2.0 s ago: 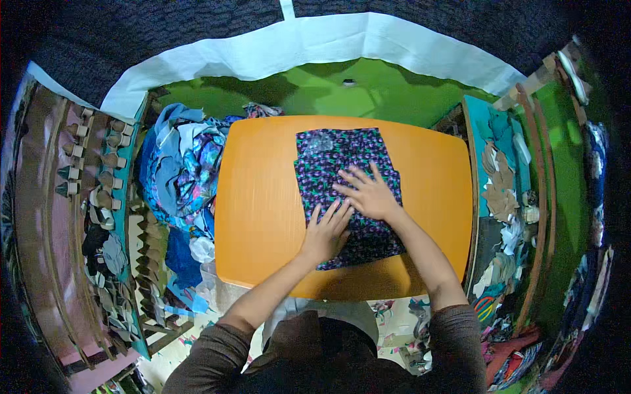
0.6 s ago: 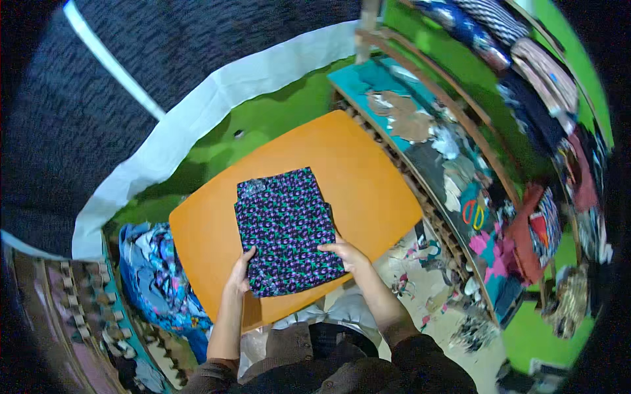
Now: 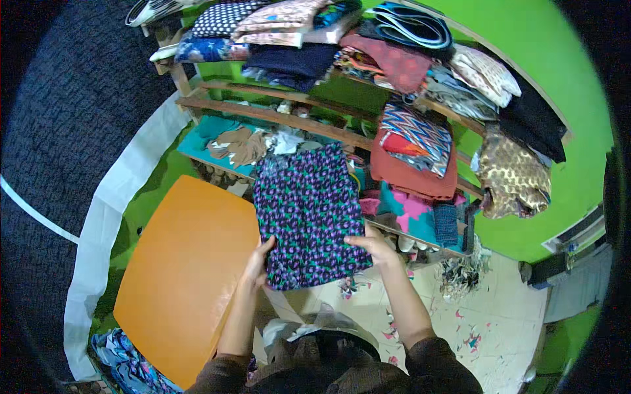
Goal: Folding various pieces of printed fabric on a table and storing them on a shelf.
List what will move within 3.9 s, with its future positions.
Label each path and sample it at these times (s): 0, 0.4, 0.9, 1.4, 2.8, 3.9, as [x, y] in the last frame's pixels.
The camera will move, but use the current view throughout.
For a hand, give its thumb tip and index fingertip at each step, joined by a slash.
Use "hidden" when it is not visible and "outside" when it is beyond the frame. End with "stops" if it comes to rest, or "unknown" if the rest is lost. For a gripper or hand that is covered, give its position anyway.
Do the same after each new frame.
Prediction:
folded dark purple and green patterned fabric: [311, 217] [310, 190] [332, 137] [333, 150] [323, 147] [323, 147]
left hand: [275, 236]/[280, 232] [277, 195]/[279, 189] [313, 121]/[318, 128] [315, 137]/[306, 121] [326, 157]/[327, 144] [207, 390]/[194, 385]
right hand: [345, 240]/[347, 213] [344, 211]/[351, 183] [351, 134]/[364, 116] [340, 144]/[354, 127] [334, 155]/[345, 148] [208, 389]/[194, 376]

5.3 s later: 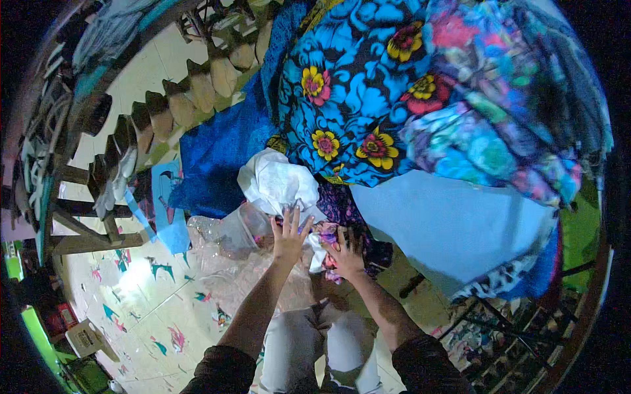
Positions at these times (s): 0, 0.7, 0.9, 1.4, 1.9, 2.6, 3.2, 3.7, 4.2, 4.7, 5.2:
pink floral fabric with white backing: [294, 205] [332, 221] hidden hidden hidden hidden hidden hidden hidden hidden hidden
purple fabric with small pink flowers: [350, 219] [367, 206] [350, 238] [568, 95] [540, 143] hidden hidden hidden hidden hidden hidden
left hand: [314, 248]/[322, 219] [296, 241]/[292, 205] unknown
right hand: [344, 263]/[341, 238] [326, 275]/[350, 223] unknown

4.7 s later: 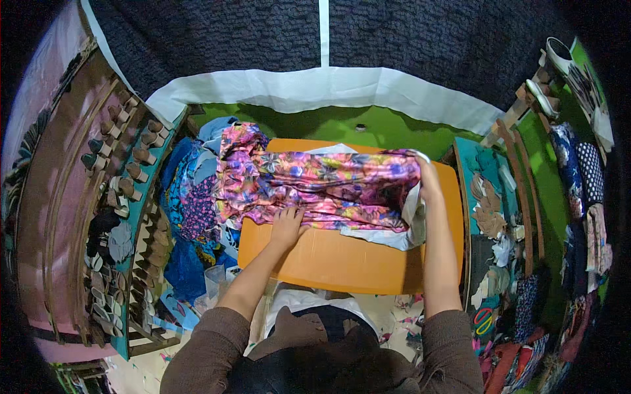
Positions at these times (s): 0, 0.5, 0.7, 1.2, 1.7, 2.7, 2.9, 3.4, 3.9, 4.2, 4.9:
pink floral fabric with white backing: [320, 189] [306, 203] [321, 202] [326, 211] [335, 216] [326, 276] [345, 314] [378, 359] [365, 370] [328, 377] [335, 325]
left hand: [306, 223]/[305, 208] [347, 261]/[346, 251] [311, 251]/[314, 212] [378, 259]/[370, 243] [299, 169]/[290, 153] [280, 307]/[267, 299] [295, 356]/[296, 349] [324, 368]/[331, 359] [278, 361]/[281, 351] [186, 323]/[189, 316] [206, 220]/[208, 214]
right hand: [415, 159]/[408, 158] [374, 201]/[388, 184] [340, 251]/[351, 231] [410, 232]/[412, 221] [372, 270]/[374, 269] [354, 301]/[350, 294] [365, 328]/[361, 321] [460, 343]/[462, 339] [432, 345]/[433, 339] [466, 334]/[464, 324] [495, 267]/[496, 254]

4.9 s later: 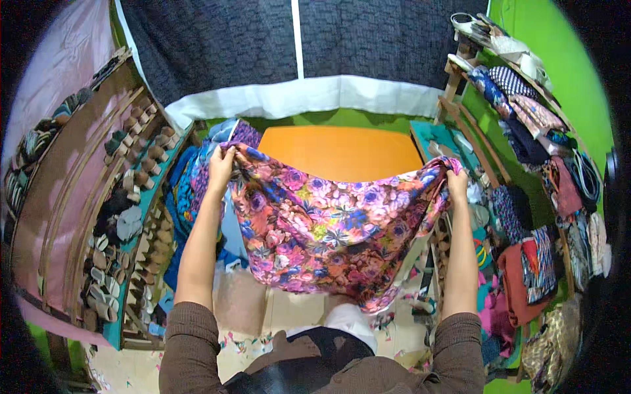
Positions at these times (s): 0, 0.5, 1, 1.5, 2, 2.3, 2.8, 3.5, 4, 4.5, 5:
pink floral fabric with white backing: [330, 231] [344, 149] [345, 164] [342, 177] [342, 187] [342, 191] [344, 162] [347, 154] [343, 156] [346, 168] [310, 218]
left hand: [233, 147]/[234, 146] [227, 113]/[226, 115] [242, 120]/[237, 119] [290, 131]/[288, 129] [321, 155]/[319, 145] [318, 158]/[316, 153] [332, 119]/[328, 128] [331, 102]/[333, 91] [333, 98]/[336, 91] [321, 101]/[324, 91] [204, 139]/[204, 125]
right hand: [451, 171]/[448, 162] [448, 107]/[448, 104] [445, 115]/[449, 117] [399, 129]/[402, 126] [373, 156]/[371, 149] [371, 157]/[371, 154] [367, 110]/[372, 113] [349, 104]/[339, 103] [355, 121]/[353, 113] [339, 131]/[340, 125] [291, 232]/[284, 222]

